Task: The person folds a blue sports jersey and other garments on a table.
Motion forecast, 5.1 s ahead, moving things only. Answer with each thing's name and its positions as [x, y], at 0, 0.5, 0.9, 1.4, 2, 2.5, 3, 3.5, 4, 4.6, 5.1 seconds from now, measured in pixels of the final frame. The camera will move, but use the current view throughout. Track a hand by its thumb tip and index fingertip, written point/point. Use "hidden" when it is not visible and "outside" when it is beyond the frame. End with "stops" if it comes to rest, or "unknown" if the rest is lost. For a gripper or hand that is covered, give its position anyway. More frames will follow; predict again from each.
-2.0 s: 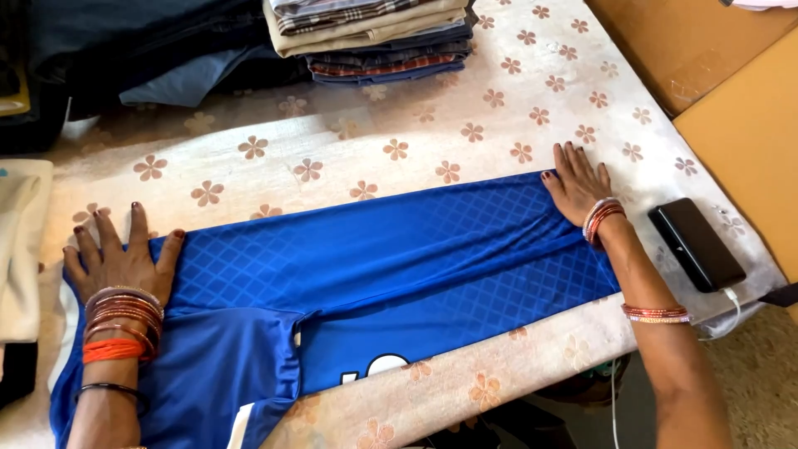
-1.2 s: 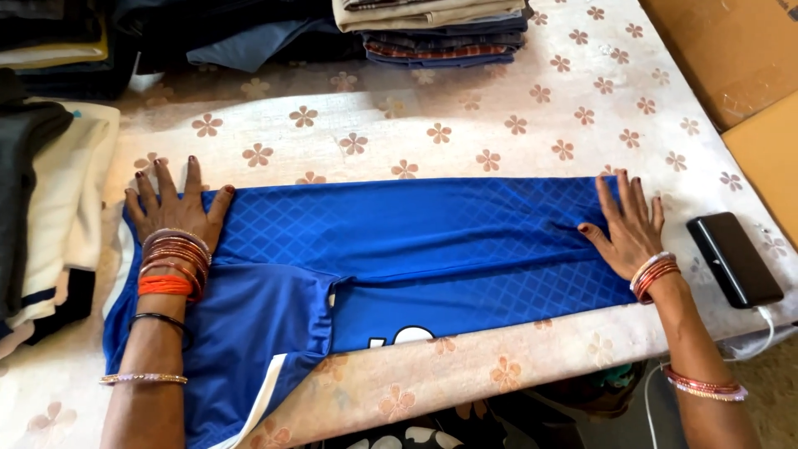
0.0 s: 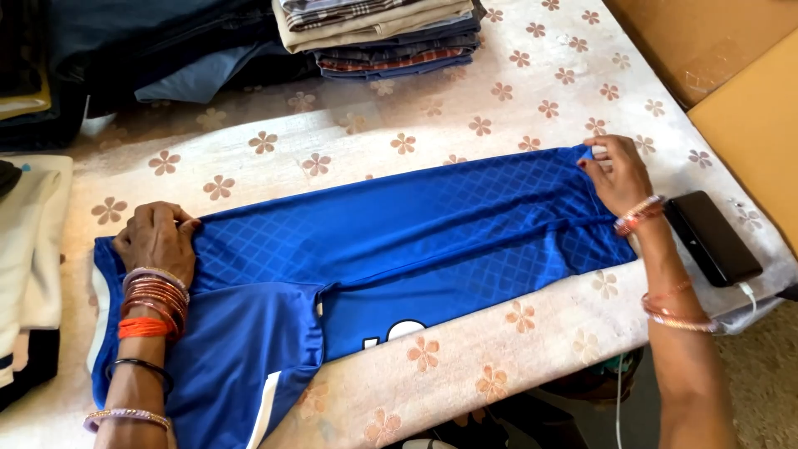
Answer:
blue sports jersey: [362, 262] [346, 257] [348, 257] [349, 257] [361, 255] [362, 255] [362, 257] [361, 259] stops
left hand: [195, 220]/[183, 220] [182, 220]/[170, 223] [176, 222]/[154, 222] [329, 262]/[322, 242] [343, 273]/[349, 256] [341, 288]/[352, 280] [340, 281]/[345, 271] [350, 289]/[353, 278] [309, 204]/[309, 192] [315, 206]/[314, 194] [323, 205]/[321, 193]
right hand: [579, 163]/[586, 148] [576, 230]/[570, 213] [602, 218]/[601, 212] [597, 211]/[593, 202] [618, 201]/[614, 196] [605, 213]/[600, 205] [624, 197]/[626, 195] [609, 216]/[602, 214] [605, 134]/[602, 130] [583, 126]/[586, 121] [584, 125]/[585, 119]

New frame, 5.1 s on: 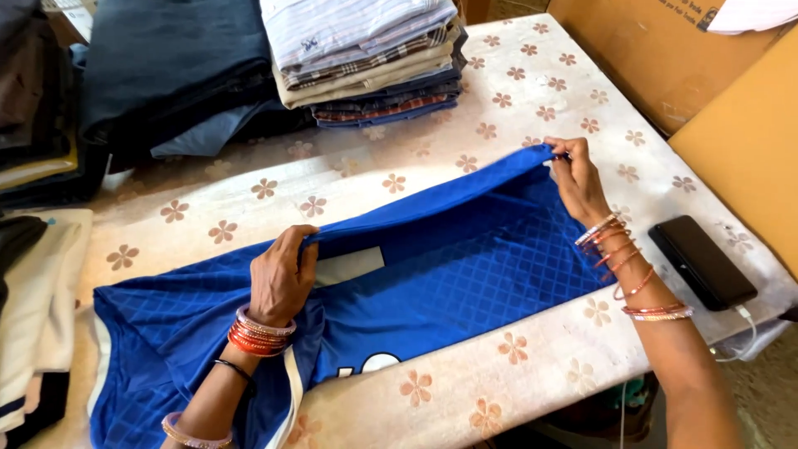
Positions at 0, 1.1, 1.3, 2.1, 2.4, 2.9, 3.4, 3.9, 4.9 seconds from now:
blue sports jersey: [347, 293] [356, 293] [370, 285] [353, 293] [370, 286] [343, 288] [346, 283] [362, 275] [341, 293]
left hand: [314, 244]/[312, 232] [335, 273]/[333, 274] [377, 293]/[364, 243] [380, 296]/[358, 246] [278, 271]/[273, 254] [211, 279]/[215, 268] [181, 271]/[187, 269] [188, 274]/[192, 269] [184, 272]/[198, 274]
right hand: [558, 157]/[559, 150] [566, 228]/[558, 216] [469, 266]/[460, 221] [528, 200]/[548, 170] [527, 194]/[539, 163] [377, 303]/[357, 298] [300, 318]/[269, 298] [323, 377]/[277, 351] [291, 392]/[279, 387]

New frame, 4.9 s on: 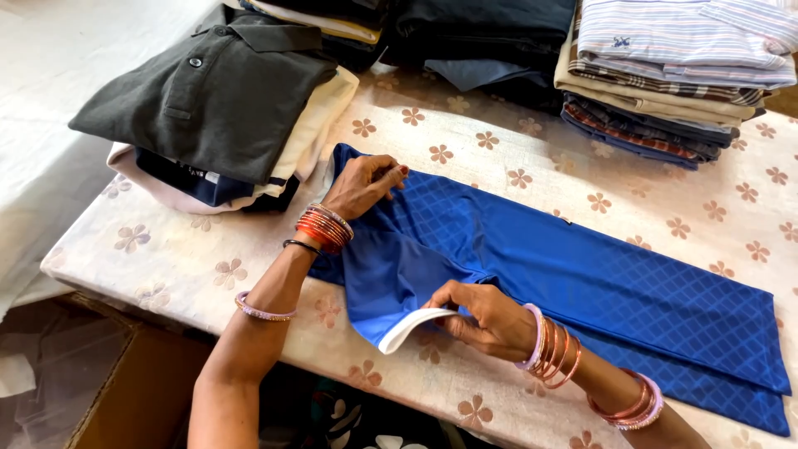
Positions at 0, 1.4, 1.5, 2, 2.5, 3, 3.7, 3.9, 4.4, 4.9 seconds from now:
left hand: [406, 170]/[404, 178] [381, 218]/[381, 183] [381, 227]/[386, 189] [378, 225]/[381, 186] [377, 206]/[374, 193] [366, 185]/[366, 180] [346, 246]/[339, 215] [352, 216]/[340, 198] [369, 167]/[366, 150] [367, 146]/[362, 143]
right hand: [441, 320]/[433, 310] [458, 249]/[461, 222] [461, 251]/[460, 228] [471, 247]/[465, 239] [472, 249]/[465, 242] [466, 261]/[457, 250] [458, 282]/[449, 253] [459, 278]/[452, 262] [478, 242]/[467, 224] [512, 216]/[515, 206]

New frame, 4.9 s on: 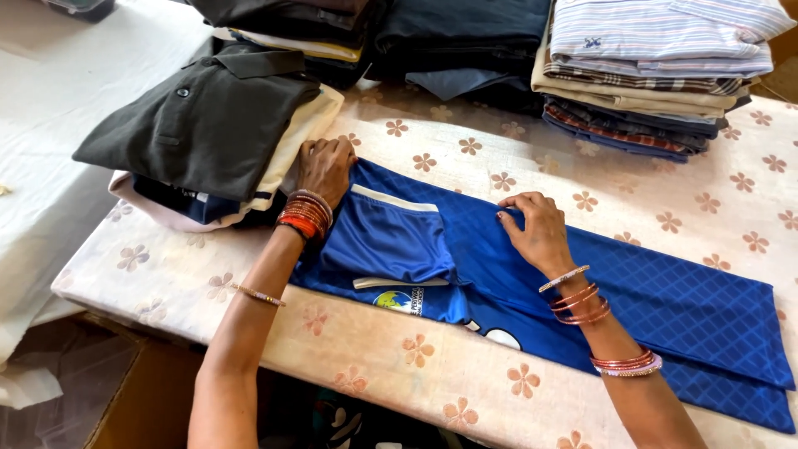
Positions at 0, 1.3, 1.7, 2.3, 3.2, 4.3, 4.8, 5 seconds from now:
left hand: [355, 157]/[350, 155] [353, 166]/[343, 155] [363, 198]/[365, 183] [359, 202]/[356, 180] [346, 171]/[343, 157] [358, 156]/[355, 153] [354, 154]/[354, 150] [388, 171]/[379, 158]

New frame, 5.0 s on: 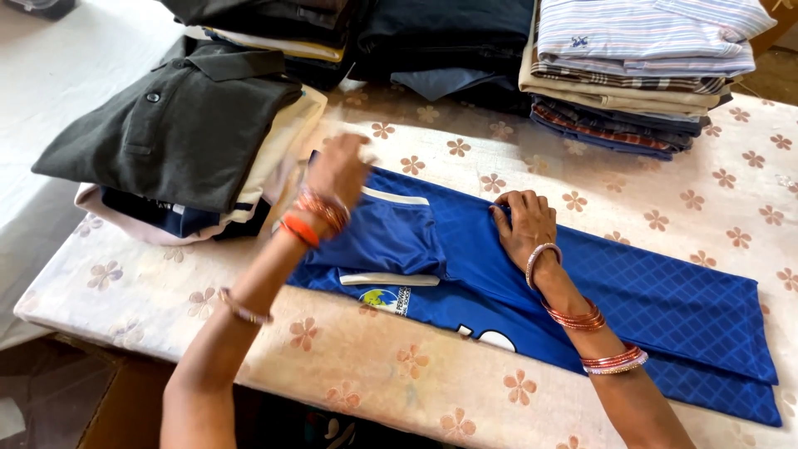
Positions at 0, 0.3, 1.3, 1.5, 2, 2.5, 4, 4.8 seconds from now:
blue sports jersey: [504, 272] [498, 275] [481, 274] [484, 276] [482, 273] [474, 268] [458, 263] [462, 264]
left hand: [373, 172]/[364, 158] [423, 224]/[414, 181] [419, 231]/[415, 187] [414, 228]/[413, 185] [412, 228]/[410, 185] [413, 228]/[410, 186] [409, 228]/[408, 186] [599, 341]/[588, 270]
right hand: [493, 211]/[501, 205] [495, 211]/[502, 205] [718, 322]/[768, 309] [728, 324]/[771, 321] [729, 330]/[748, 331] [692, 312]/[696, 304] [638, 308]/[670, 282] [637, 314]/[645, 295]

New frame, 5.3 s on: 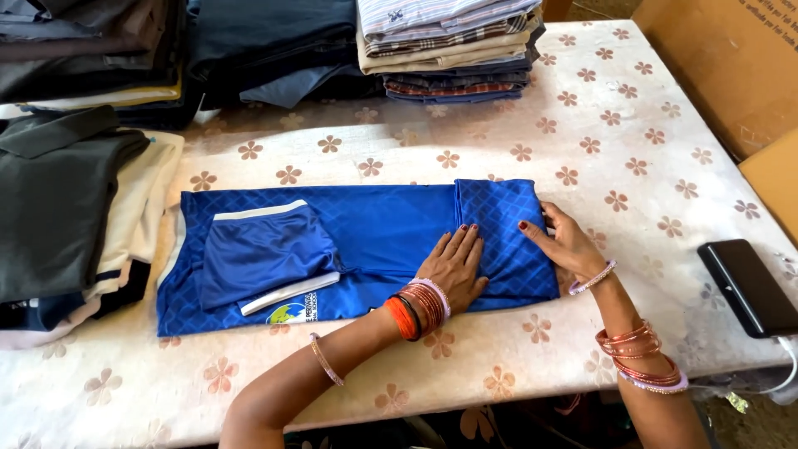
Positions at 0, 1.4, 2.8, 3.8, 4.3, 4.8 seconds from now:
blue sports jersey: [362, 252] [272, 237] [266, 251] [425, 217] [424, 224] [417, 226]
left hand: [487, 279]/[478, 236] [297, 230]/[300, 221] [355, 320]/[338, 294] [508, 245]/[519, 226] [368, 296]/[369, 272] [357, 273]/[365, 263]
right hand: [522, 226]/[523, 207] [277, 163]/[277, 157] [357, 192]/[361, 170] [497, 158]/[493, 140] [504, 273]/[494, 245] [509, 258]/[503, 246]

